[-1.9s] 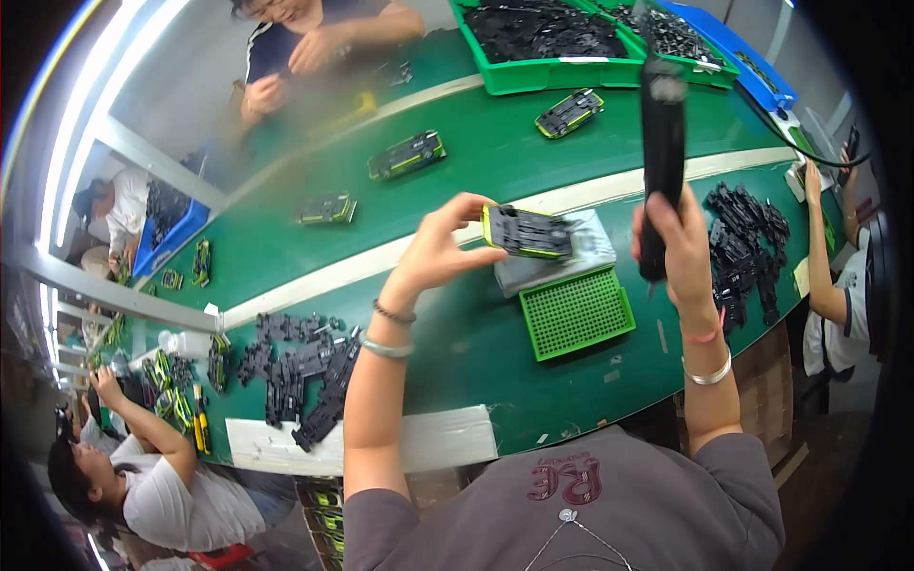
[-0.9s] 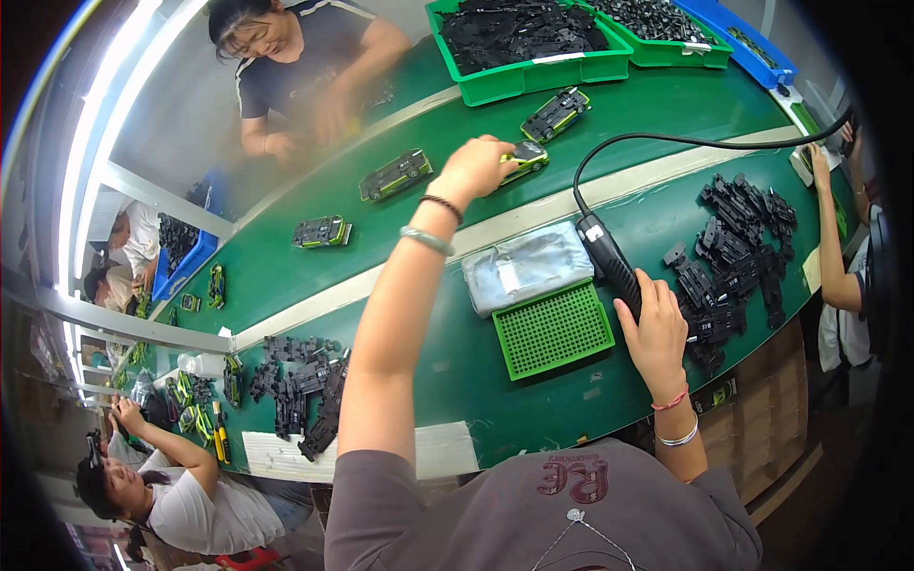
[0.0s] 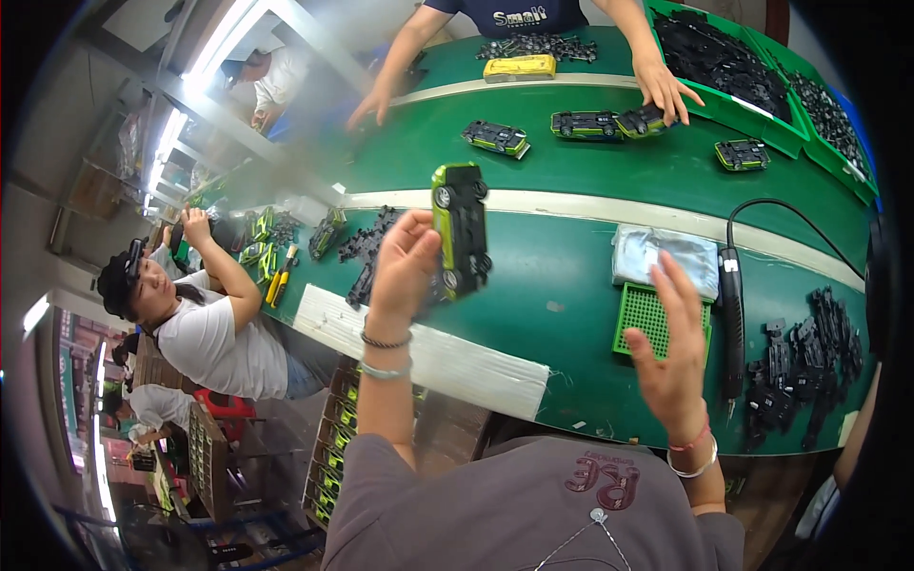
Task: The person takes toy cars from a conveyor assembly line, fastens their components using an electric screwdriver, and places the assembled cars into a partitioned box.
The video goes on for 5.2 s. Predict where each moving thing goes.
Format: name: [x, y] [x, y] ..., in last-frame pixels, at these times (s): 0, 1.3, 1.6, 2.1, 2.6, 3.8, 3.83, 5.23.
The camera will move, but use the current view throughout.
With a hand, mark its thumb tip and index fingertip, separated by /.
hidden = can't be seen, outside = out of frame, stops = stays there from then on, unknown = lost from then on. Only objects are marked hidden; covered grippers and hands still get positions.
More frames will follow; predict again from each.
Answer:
black electric screwdriver: [731, 323] [731, 323] [738, 332] [731, 306] [791, 334] [810, 370] [810, 365] [813, 245]
lime and black toy car: [460, 231] [398, 568] hidden hidden hidden hidden hidden hidden
lime and black toy car: [587, 126] [587, 126] [587, 126] [587, 126] [605, 127] [666, 254] [666, 254] hidden
left hand: [433, 229]/[441, 217] [400, 569]/outside [366, 570]/outside [363, 275]/[358, 261] [598, 138]/[600, 114] [643, 276]/[665, 245] [642, 276]/[664, 245] unknown
right hand: [629, 324]/[653, 267] [705, 291]/[711, 265] [733, 300]/[743, 272] [727, 350]/[750, 310] [752, 357]/[782, 331] [791, 429]/[765, 327] [795, 434]/[769, 321] [821, 321]/[752, 228]

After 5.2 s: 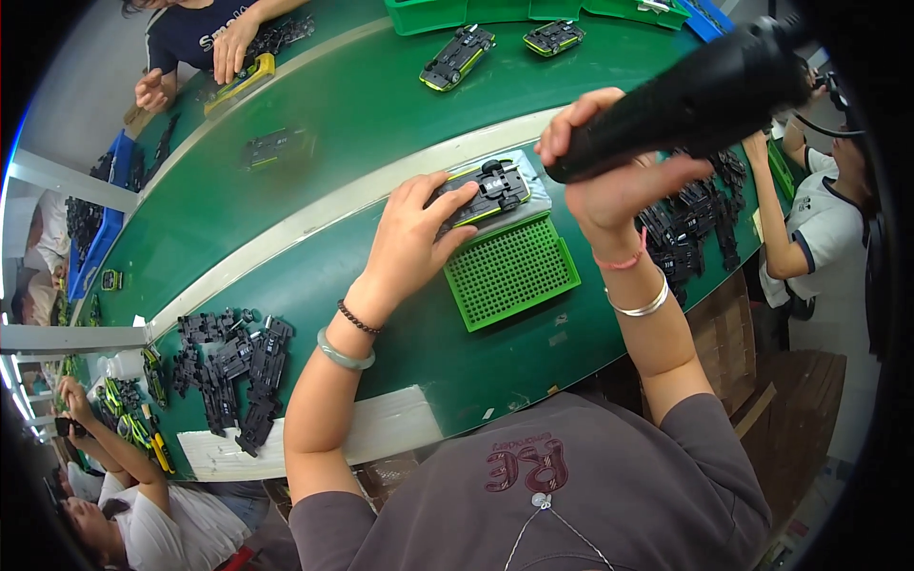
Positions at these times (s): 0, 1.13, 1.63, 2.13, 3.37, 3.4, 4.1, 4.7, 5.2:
black electric screwdriver: [674, 106] [581, 78] [651, 99] [629, 153] [494, 73] [485, 73] [427, 92] [416, 100] [509, 72]
lime and black toy car: hidden [481, 199] [481, 195] [478, 196] [455, 210] [456, 210] [464, 208] stops
right hand: [721, 188]/[576, 118] [619, 111]/[522, 119] [693, 155]/[554, 122] [663, 205]/[554, 175] [583, 138]/[423, 135] [560, 137]/[413, 140] [450, 155]/[389, 167] [449, 139]/[389, 164] [581, 112]/[437, 123]

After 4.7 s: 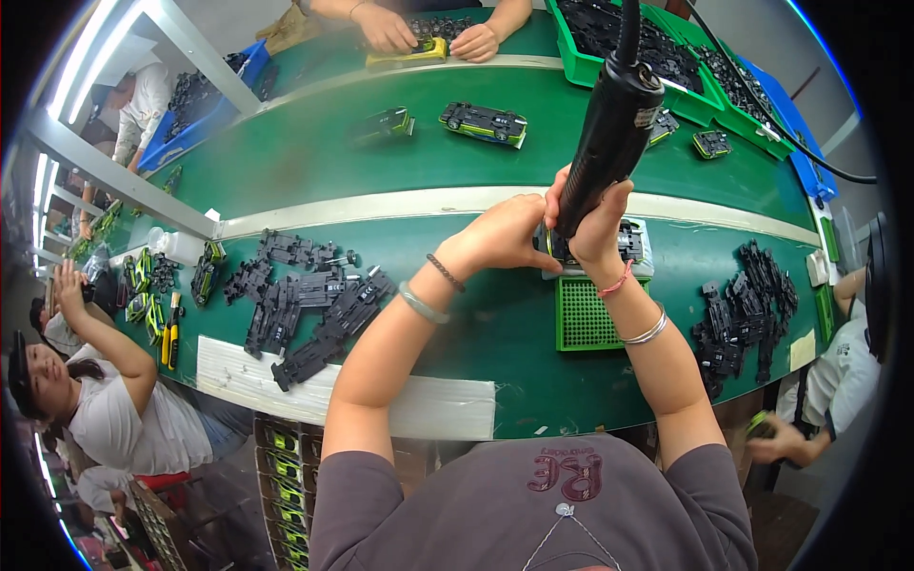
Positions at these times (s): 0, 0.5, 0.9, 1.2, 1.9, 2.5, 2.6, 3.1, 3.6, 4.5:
black electric screwdriver: [606, 148] [682, 161] [747, 303] [731, 293] [729, 298] [731, 301] [733, 300] [736, 298] hidden hidden
lime and black toy car: [588, 246] [589, 243] [488, 149] [387, 154] [506, 163] [609, 172] [545, 163] [357, 169] [345, 172] [477, 165]
left hand: [555, 273]/[546, 227] [554, 266]/[552, 220] [464, 129]/[464, 97] [401, 175]/[401, 133] [508, 160]/[493, 159] [592, 178]/[609, 161] [537, 164]/[548, 143] [345, 143]/[346, 136] [318, 145]/[316, 139] [471, 156]/[478, 141]
right hand: [632, 190]/[557, 186] [720, 211]/[616, 173] [753, 347]/[710, 285] [739, 335]/[692, 285] [734, 340]/[691, 288] [734, 342]/[689, 289] [736, 342]/[691, 289] [742, 338]/[696, 286] unknown

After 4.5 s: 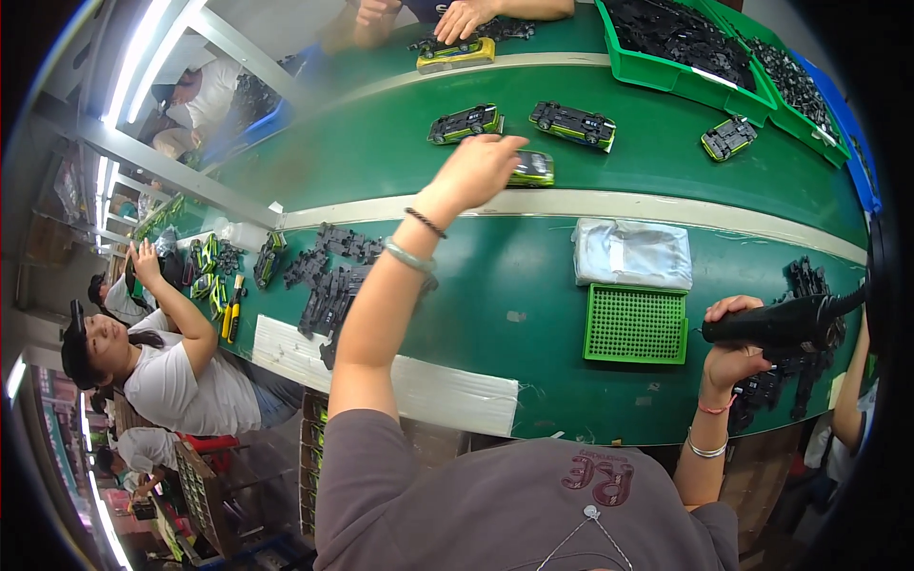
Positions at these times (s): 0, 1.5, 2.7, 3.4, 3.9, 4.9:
black electric screwdriver: hidden [744, 291] [769, 322] [766, 320] [775, 317] [802, 337]
lime and black toy car: [520, 168] outside hidden hidden hidden hidden
lime and black toy car: [466, 124] [466, 124] [466, 124] [510, 117] [647, 245] [649, 251]
left hand: [513, 159]/[520, 144] outside [453, 177]/[449, 153] [504, 141]/[496, 119] [618, 269]/[631, 240] [621, 274]/[650, 249]

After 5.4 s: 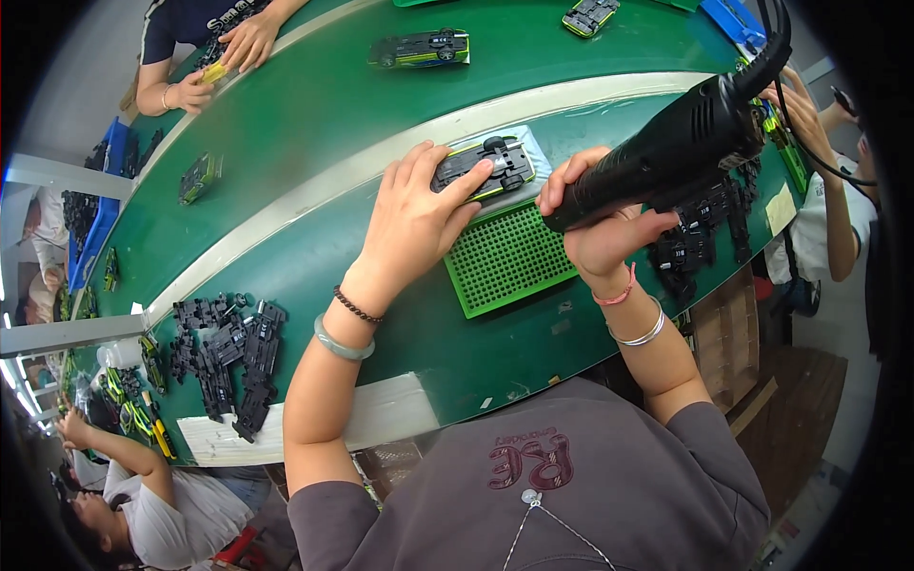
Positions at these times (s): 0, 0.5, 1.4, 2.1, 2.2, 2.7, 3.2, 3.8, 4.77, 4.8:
black electric screwdriver: [651, 157] [643, 158] [632, 59] [576, 48] [582, 47] [565, 52] [688, 163] [668, 173] [469, 50] [463, 49]
lime and black toy car: [483, 170] [482, 170] [481, 172] [481, 170] [483, 170] [482, 172] [480, 171] [483, 171] [455, 191] [455, 190]
left hand: [470, 208]/[490, 167] [470, 207]/[492, 166] [470, 206]/[490, 167] [472, 206]/[489, 167] [473, 207]/[490, 167] [471, 209]/[488, 169] [469, 207]/[488, 169] [471, 205]/[490, 167] [423, 223]/[413, 169] [424, 224]/[414, 169]
right hand: [688, 230]/[569, 176] [671, 231]/[554, 180] [682, 127]/[544, 88] [615, 81]/[514, 98] [626, 87]/[520, 86] [616, 73]/[511, 98] [734, 241]/[596, 171] [695, 242]/[580, 183] [554, 117]/[397, 127] [539, 117]/[393, 130]

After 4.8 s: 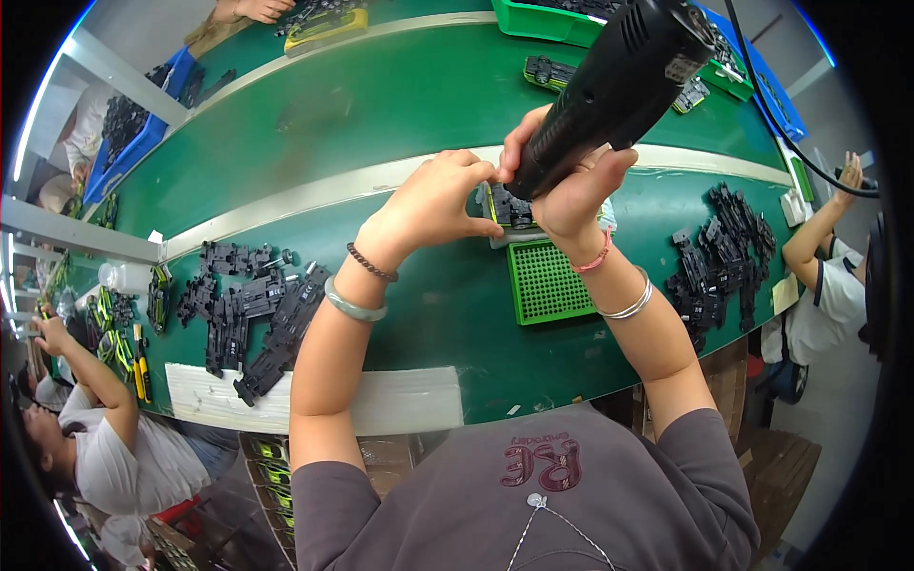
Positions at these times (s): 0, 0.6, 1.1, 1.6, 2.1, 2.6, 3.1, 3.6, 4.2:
black electric screwdriver: [607, 97] [546, 91] [732, 150] [718, 248] [728, 247] [732, 251] [722, 253] stops
lime and black toy car: [534, 207] [540, 203] [540, 203] [361, 105] [382, 133] [559, 114] [407, 127] [244, 187] [349, 141]
left hand: [495, 231]/[498, 179] [489, 231]/[486, 187] [499, 233]/[497, 181] [344, 95]/[339, 60] [403, 128]/[399, 100] [571, 116]/[569, 111] [354, 115]/[357, 104] [219, 174]/[214, 163] [256, 124]/[259, 119]
right hand: [654, 165]/[518, 138] [574, 148]/[488, 147] [759, 227]/[634, 133] [747, 297]/[697, 223] [761, 266]/[727, 207] [765, 271]/[729, 211] [753, 280]/[719, 211] [755, 274]/[721, 210] [763, 273]/[728, 211]

